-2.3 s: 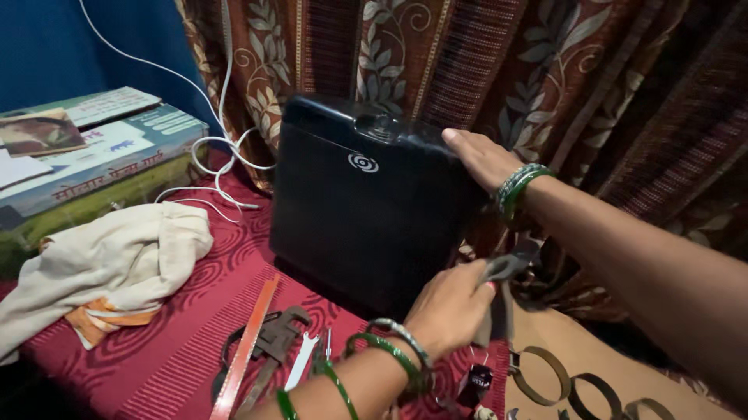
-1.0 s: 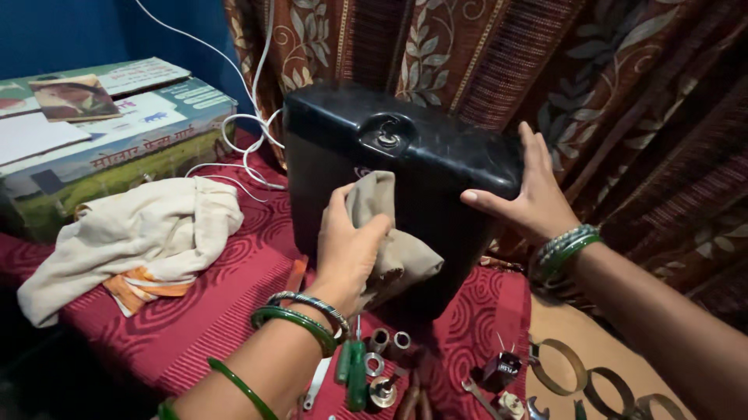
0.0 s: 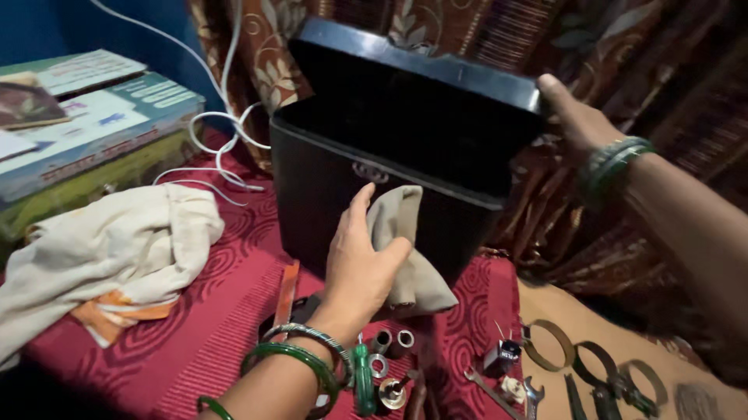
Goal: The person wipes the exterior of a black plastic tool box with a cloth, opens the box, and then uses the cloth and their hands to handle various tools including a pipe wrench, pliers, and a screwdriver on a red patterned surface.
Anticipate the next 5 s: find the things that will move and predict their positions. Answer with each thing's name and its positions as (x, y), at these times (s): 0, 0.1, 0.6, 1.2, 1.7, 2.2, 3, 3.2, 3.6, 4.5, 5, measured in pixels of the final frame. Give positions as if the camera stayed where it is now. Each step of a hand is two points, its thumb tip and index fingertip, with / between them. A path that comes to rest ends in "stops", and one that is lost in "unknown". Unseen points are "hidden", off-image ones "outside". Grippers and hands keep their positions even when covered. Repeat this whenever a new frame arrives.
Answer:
black plastic tool box with hinged lid: (392, 175) (391, 173) (410, 173) (401, 179) stops
grey-beige wiping cloth: (409, 251) (415, 248) (421, 224) (412, 210) (421, 227) (511, 238) outside outside outside (474, 409) (362, 353)
left hand: (402, 241)/(368, 184) (411, 236)/(378, 176) (416, 214)/(404, 150) (405, 226)/(409, 153) (415, 213)/(412, 147) (477, 198)/(504, 236) (484, 234)/(484, 230) (526, 275)/(525, 267) (649, 413)/(603, 361) (472, 365)/(480, 347) (340, 252)/(360, 282)
right hand: (550, 79)/(552, 103) (535, 90)/(546, 115) (540, 139)/(540, 122) (568, 31)/(576, 52) (583, 148)/(566, 157) (602, 255)/(568, 245) outside outside (720, 411)/(659, 377) (588, 378)/(536, 373) (554, 164)/(547, 175)

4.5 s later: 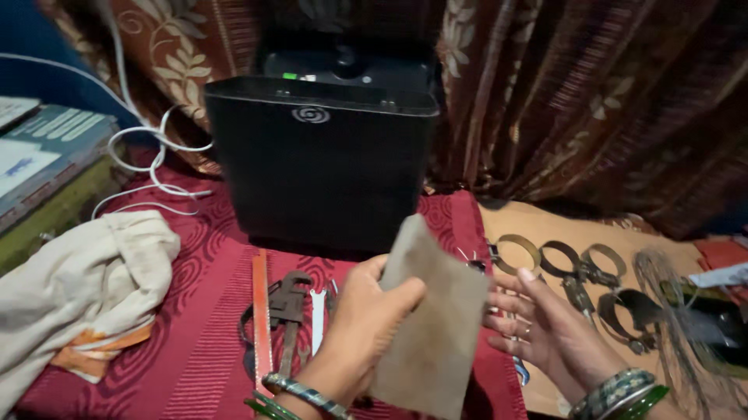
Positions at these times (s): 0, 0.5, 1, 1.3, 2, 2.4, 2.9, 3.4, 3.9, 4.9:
black plastic tool box with hinged lid: (327, 152) (327, 152) (340, 152) (323, 147) (416, 138) (418, 135) (416, 128) (424, 128) (404, 135) (404, 135)
grey-beige wiping cloth: (430, 321) (324, 311) (320, 349) (358, 255) (421, 217) (420, 219) (433, 224) (454, 249) (388, 255) (328, 280)
small black capacitor with wires: (477, 267) (477, 267) (477, 267) (477, 267) (477, 267) (477, 267) (477, 267) (477, 267) (477, 267) (451, 193)
left hand: (418, 286)/(424, 271) (274, 232)/(304, 253) (312, 268)/(307, 240) (340, 164)/(333, 207) (410, 151)/(413, 169) (415, 140)/(413, 171) (436, 144)/(392, 179) (463, 171)/(453, 200) (354, 219)/(361, 219) (277, 238)/(305, 245)
right hand: (522, 265)/(488, 278) (453, 94)/(453, 107) (422, 86)/(427, 85) (420, 83)/(425, 75) (510, 68)/(522, 58) (513, 75)/(522, 88) (547, 154)/(554, 145) (522, 137)/(533, 95) (509, 237)/(513, 249) (445, 202)/(444, 176)

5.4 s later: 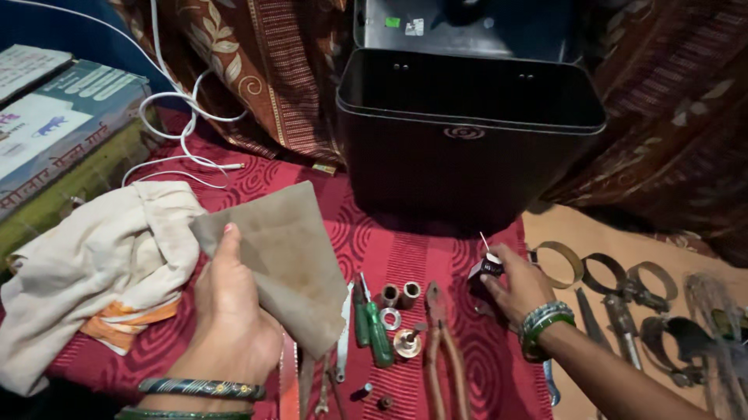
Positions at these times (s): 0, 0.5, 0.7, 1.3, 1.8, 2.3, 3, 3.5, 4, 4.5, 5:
grey-beige wiping cloth: (280, 262) (279, 242) (360, 263) (621, 286) (744, 413) outside outside outside (185, 407) outside (554, 388)
small black capacitor with wires: (486, 271) (499, 290) stops
left hand: (228, 228)/(264, 221) (233, 204)/(257, 204) (324, 214)/(349, 225) (645, 293)/(595, 301) outside (586, 374)/(555, 376) (119, 411)/(114, 403) outside/(85, 419) (140, 410)/(128, 393) (399, 397)/(419, 386) (326, 396)/(336, 398)
right hand: (485, 279)/(490, 256) (575, 317)/(578, 310) (628, 351)/(610, 373) outside/(677, 320) outside outside outside/(721, 419) (665, 414)/(650, 410) (590, 403)/(578, 400) (436, 419)/(419, 393) (561, 393)/(561, 376)

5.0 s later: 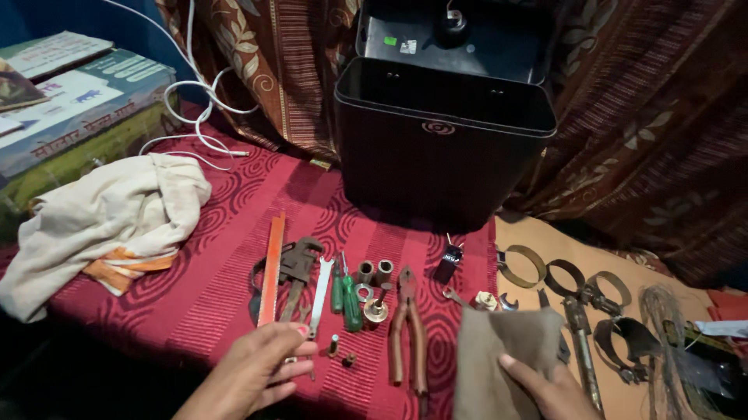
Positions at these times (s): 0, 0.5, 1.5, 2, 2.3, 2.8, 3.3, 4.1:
grey-beige wiping cloth: (503, 356) (480, 401) (481, 399) (486, 400) (484, 403) (497, 417) (495, 418) outside
orange hacksaw blade: (271, 274) (271, 274) (271, 274) (271, 274) (271, 274) (271, 274) (271, 274) (289, 296)
left hand: (294, 329)/(303, 339) (244, 254)/(253, 253) (285, 321)/(254, 278) (293, 321)/(258, 274) (295, 328)/(254, 273) (295, 337)/(256, 275) (295, 345)/(260, 279) (286, 351)/(262, 350)
right hand: (507, 356)/(511, 348) (454, 412)/(448, 379) (475, 418)/(467, 377) (458, 408)/(448, 364) outside/(469, 377) outside/(484, 402) stops

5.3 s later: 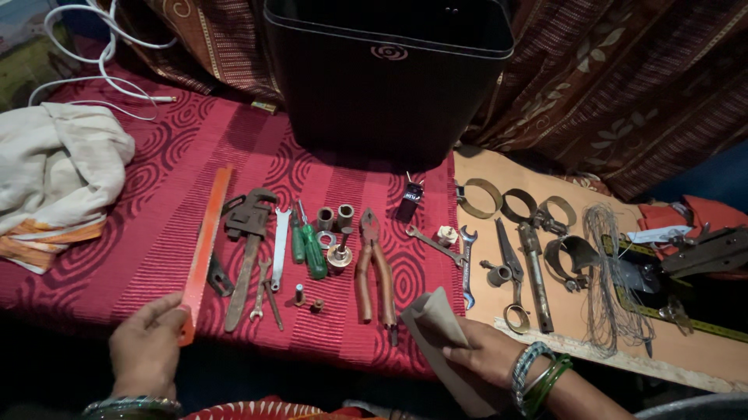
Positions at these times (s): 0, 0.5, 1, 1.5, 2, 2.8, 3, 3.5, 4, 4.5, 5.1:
grey-beige wiping cloth: (444, 344) (443, 337) (437, 335) (437, 288) (418, 300) stops
orange hacksaw blade: (205, 254) (187, 235) (185, 244) stops
rusty pipe wrench: (249, 241) (249, 241) (252, 228) (243, 224) (309, 231) (382, 236) (398, 241) (410, 235) (423, 231) (431, 229) (440, 227)
left hand: (187, 309)/(183, 297) (162, 295)/(153, 285) (268, 263)/(237, 249) (249, 238)/(226, 254) (308, 275)/(288, 267) (366, 223)/(361, 229) (374, 226)/(374, 228) (396, 221)/(371, 216) (421, 219)/(376, 217) (445, 216)/(398, 207) (440, 209)/(415, 203)
right hand: (446, 352)/(433, 327) (446, 352)/(433, 327) (446, 353)/(433, 326) (441, 271)/(450, 258) (321, 259)/(305, 261) (404, 242)/(382, 264) (421, 244)/(397, 263) (443, 242)/(419, 260) (464, 238)/(443, 258) (475, 236)/(456, 256) (484, 234)/(463, 254)

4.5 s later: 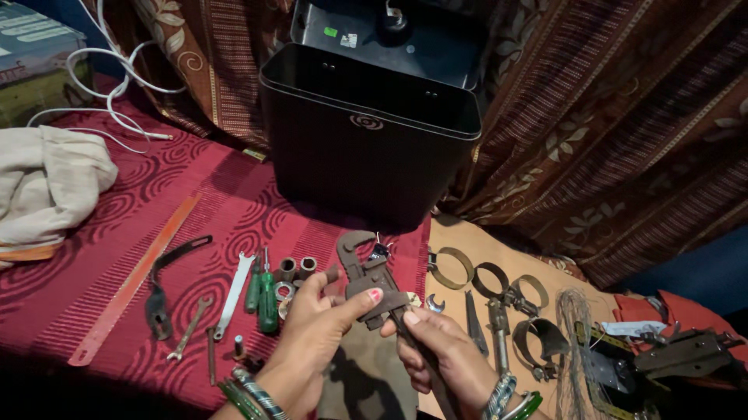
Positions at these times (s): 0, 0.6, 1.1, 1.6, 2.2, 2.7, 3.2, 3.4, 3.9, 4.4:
rusty pipe wrench: (383, 299) (392, 298) (383, 302) (383, 306) (386, 308) (383, 308) (370, 284) (370, 277) (371, 290) (380, 293)
left hand: (377, 290)/(343, 273) (370, 282)/(358, 271) (359, 289)/(360, 294) (356, 285)/(355, 292) (362, 289)/(351, 292) (372, 286)/(351, 291) (347, 276)/(343, 271) (349, 269)/(325, 259) (337, 268)/(346, 285) (359, 304)/(359, 312)
right hand: (410, 314)/(389, 333) (420, 313)/(398, 331) (414, 315)/(394, 335) (413, 318)/(391, 337) (414, 319)/(394, 338) (414, 319)/(395, 341) (418, 319)/(406, 351) (414, 322)/(413, 351) (413, 331)/(416, 360) (421, 337)/(424, 364)

